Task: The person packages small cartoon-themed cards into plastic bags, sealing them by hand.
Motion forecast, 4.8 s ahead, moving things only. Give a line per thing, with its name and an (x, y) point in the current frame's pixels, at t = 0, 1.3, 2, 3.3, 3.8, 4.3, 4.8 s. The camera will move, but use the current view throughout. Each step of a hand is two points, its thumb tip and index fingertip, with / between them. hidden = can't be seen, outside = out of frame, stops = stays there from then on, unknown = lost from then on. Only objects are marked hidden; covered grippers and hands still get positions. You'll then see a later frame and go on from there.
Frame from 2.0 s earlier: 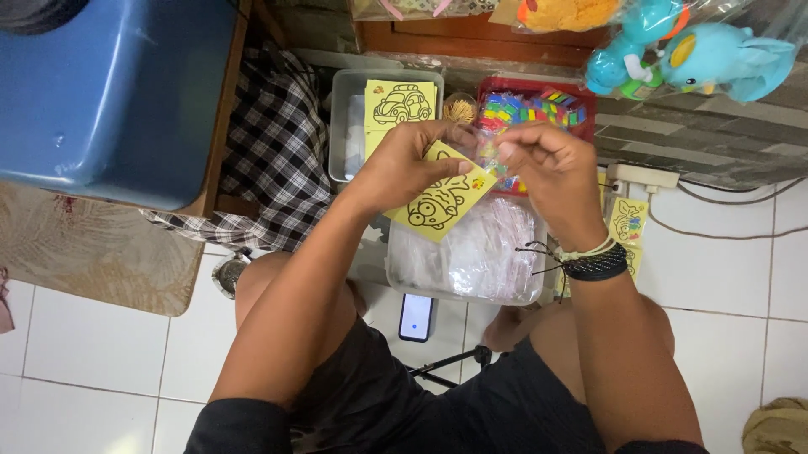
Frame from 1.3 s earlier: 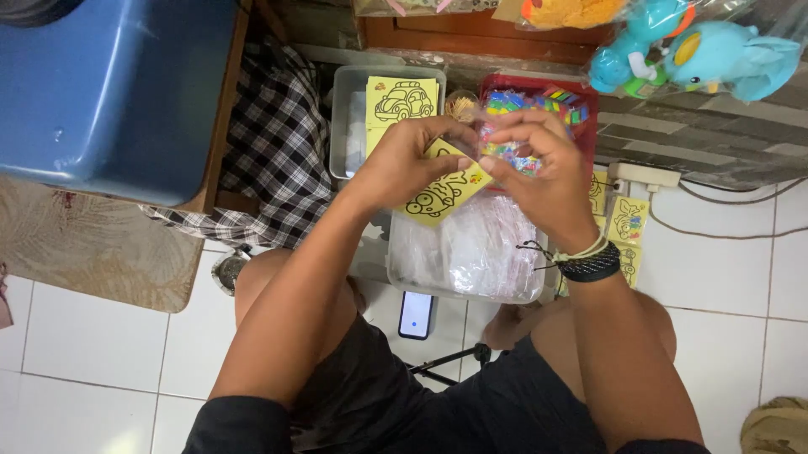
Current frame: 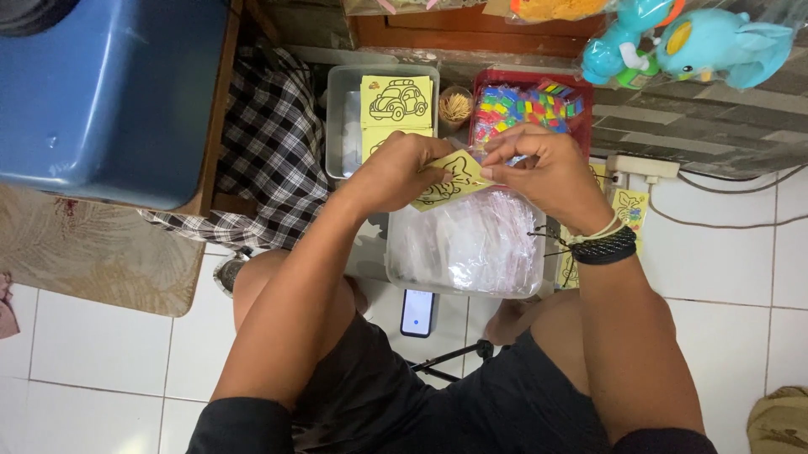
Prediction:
yellow fish picture card: (448, 179) (433, 142) (434, 143) (466, 175) (463, 184) (463, 178) (463, 171)
small clear plastic bag: (457, 170) (447, 120) (446, 121) (477, 166) (473, 173) (474, 163) (476, 154)
strip of small multicolored packets: hidden hidden (519, 172) (499, 161) (490, 162) (488, 153) (479, 153)
left hand: (441, 178)/(457, 165) (417, 139)/(413, 127) (427, 140)/(420, 134) (451, 176)/(465, 157) (463, 177)/(466, 163) (462, 172)/(464, 162) (459, 164)/(463, 157)
right hand: (483, 175)/(487, 161) (510, 168)/(509, 164) (529, 170)/(527, 159) (502, 157)/(497, 149) (504, 148)/(502, 132) (494, 148)/(504, 129) (498, 140)/(495, 130)

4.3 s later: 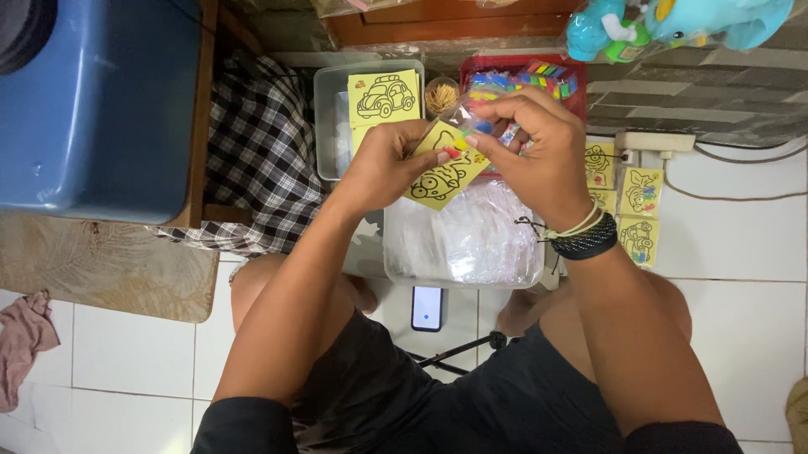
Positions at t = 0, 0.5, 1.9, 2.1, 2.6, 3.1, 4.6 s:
yellow fish picture card: (444, 165) (443, 158) (380, 91) (375, 95) (361, 97) (375, 96) (439, 162)
small clear plastic bag: (454, 150) (456, 141) (382, 73) (377, 73) (362, 78) (378, 77) (445, 151)
strip of small multicolored packets: (466, 139) (458, 139) (388, 107) (384, 109) (369, 112) (381, 114) (448, 179)
left hand: (445, 160)/(447, 150) (441, 153)/(445, 146) (359, 92)/(360, 70) (353, 98)/(355, 76) (342, 102)/(345, 78) (355, 96)/(354, 73) (430, 156)/(441, 140)
right hand: (471, 133)/(480, 113) (475, 125)/(470, 114) (457, 139)/(443, 102) (446, 130)/(435, 105) (454, 124)/(449, 119) (474, 111)/(467, 96) (462, 127)/(468, 110)

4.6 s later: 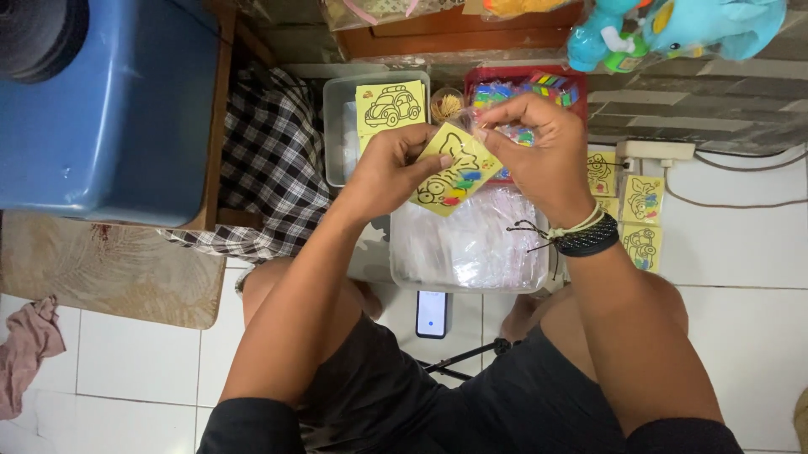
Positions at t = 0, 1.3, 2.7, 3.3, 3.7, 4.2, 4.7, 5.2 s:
yellow fish picture card: (453, 170) (450, 163) (462, 152) (450, 154) (451, 156) (453, 154) (459, 164) (457, 147)
small clear plastic bag: (460, 159) (457, 146) (469, 121) (456, 127) (452, 151) (453, 153) (459, 164) (457, 147)
strip of small multicolored packets: (462, 187) hidden (480, 161) (467, 164) (465, 163) (468, 159) (477, 174) (476, 155)
left hand: (444, 164)/(454, 148) (453, 149)/(458, 141) (433, 126)/(398, 49) (445, 134)/(452, 105) (440, 141)/(445, 115) (433, 136)/(429, 133) (427, 131)/(431, 125) (424, 131)/(423, 126)
right hand: (477, 135)/(484, 119) (469, 141)/(481, 143) (513, 112)/(504, 124) (488, 129)/(502, 73) (478, 137)/(478, 117) (479, 139)/(484, 132) (490, 128)/(497, 122) (484, 137)/(494, 130)

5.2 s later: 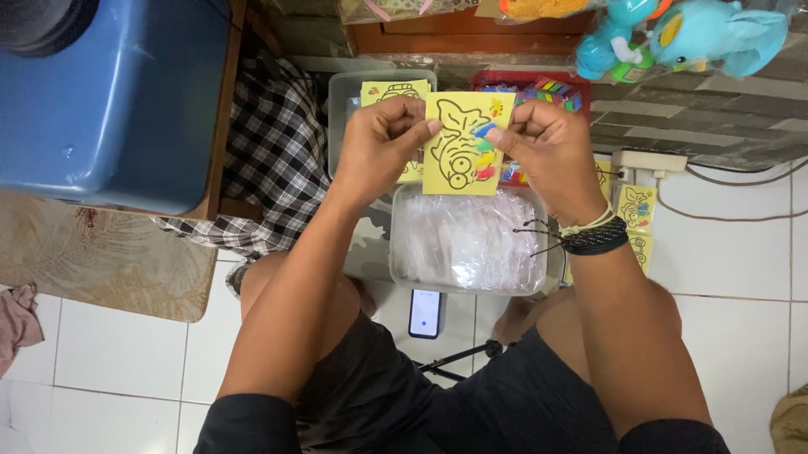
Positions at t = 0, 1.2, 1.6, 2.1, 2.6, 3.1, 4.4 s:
yellow fish picture card: (466, 143) (482, 144) (495, 144) (710, 170) (713, 213) (596, 267) (609, 251)
small clear plastic bag: (466, 143) (482, 144) (495, 144) (710, 170) (713, 213) (596, 267) (609, 251)
strip of small multicolored packets: (485, 151) (501, 149) (517, 149) (741, 177) (731, 219) (604, 269) (617, 255)
left hand: (433, 126)/(432, 121) (444, 113)/(447, 113) (448, 125)/(450, 125) (416, 109)/(420, 101) (408, 106)/(413, 97) (373, 107)/(368, 113) (454, 211)/(453, 202)
right hand: (493, 134)/(503, 127) (520, 130)/(527, 122) (534, 136)/(537, 125) (719, 172)/(728, 169) (727, 231)/(732, 229) (613, 271)/(617, 271) (734, 133)/(736, 155)

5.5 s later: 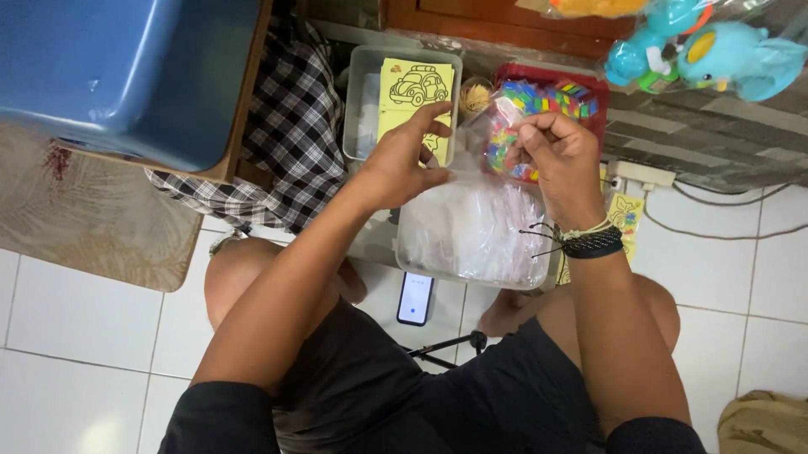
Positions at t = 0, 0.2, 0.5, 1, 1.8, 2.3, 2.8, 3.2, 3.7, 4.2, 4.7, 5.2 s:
small clear plastic bag: (486, 136) (483, 141) (496, 154) (467, 122) (385, 72) (389, 69) (379, 32) (437, 96) (490, 146) (476, 150) (475, 144) (483, 134)
yellow fish picture card: (417, 136) (417, 136) (417, 136) (417, 136) (417, 136) (409, 148) (476, 133) (599, 56) (558, 65) (532, 80) (504, 105) (488, 123)
left hand: (443, 173)/(446, 105) (473, 178)/(473, 131) (474, 167)/(481, 159) (450, 111)/(454, 105) (376, 56)/(374, 42) (377, 51)/(373, 38) (378, 58)/(378, 46) (447, 112)/(448, 106) (479, 155)/(482, 150) (468, 148)/(473, 141) (466, 148)/(469, 136) (474, 144)/(472, 137)
right hand: (522, 128)/(519, 123) (507, 137)/(505, 129) (521, 126)/(530, 102) (528, 136)/(530, 125) (413, 153)/(418, 125) (423, 133)/(425, 124) (502, 131)/(501, 119) (570, 109)/(664, 43) (547, 110)/(631, 33) (546, 104)/(589, 39) (540, 96)/(545, 61) (523, 102)/(529, 87)

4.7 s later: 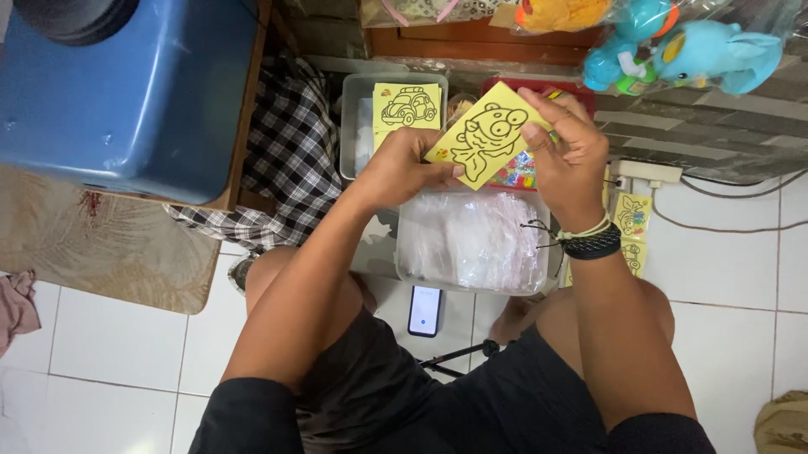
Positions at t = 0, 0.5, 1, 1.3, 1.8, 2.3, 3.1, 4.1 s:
small clear plastic bag: (465, 170) (469, 163) (465, 155) (460, 166) (468, 156) (467, 155) (444, 145) (460, 140)
yellow fish picture card: (487, 135) (472, 153) (459, 169) (454, 180) (455, 175) (451, 176) (433, 165) (446, 160)
left hand: (456, 175)/(458, 163) (463, 171)/(461, 164) (466, 166)/(465, 156) (464, 165)/(468, 145) (449, 180)/(454, 163) (448, 174)/(451, 159) (423, 163)/(416, 145) (443, 160)/(438, 144)
right hand: (520, 125)/(521, 92) (503, 133)/(507, 120) (481, 156)/(482, 142) (469, 168)/(478, 150) (492, 149)/(498, 144) (489, 155)/(493, 150) (502, 185)/(493, 175) (578, 130)/(577, 123)

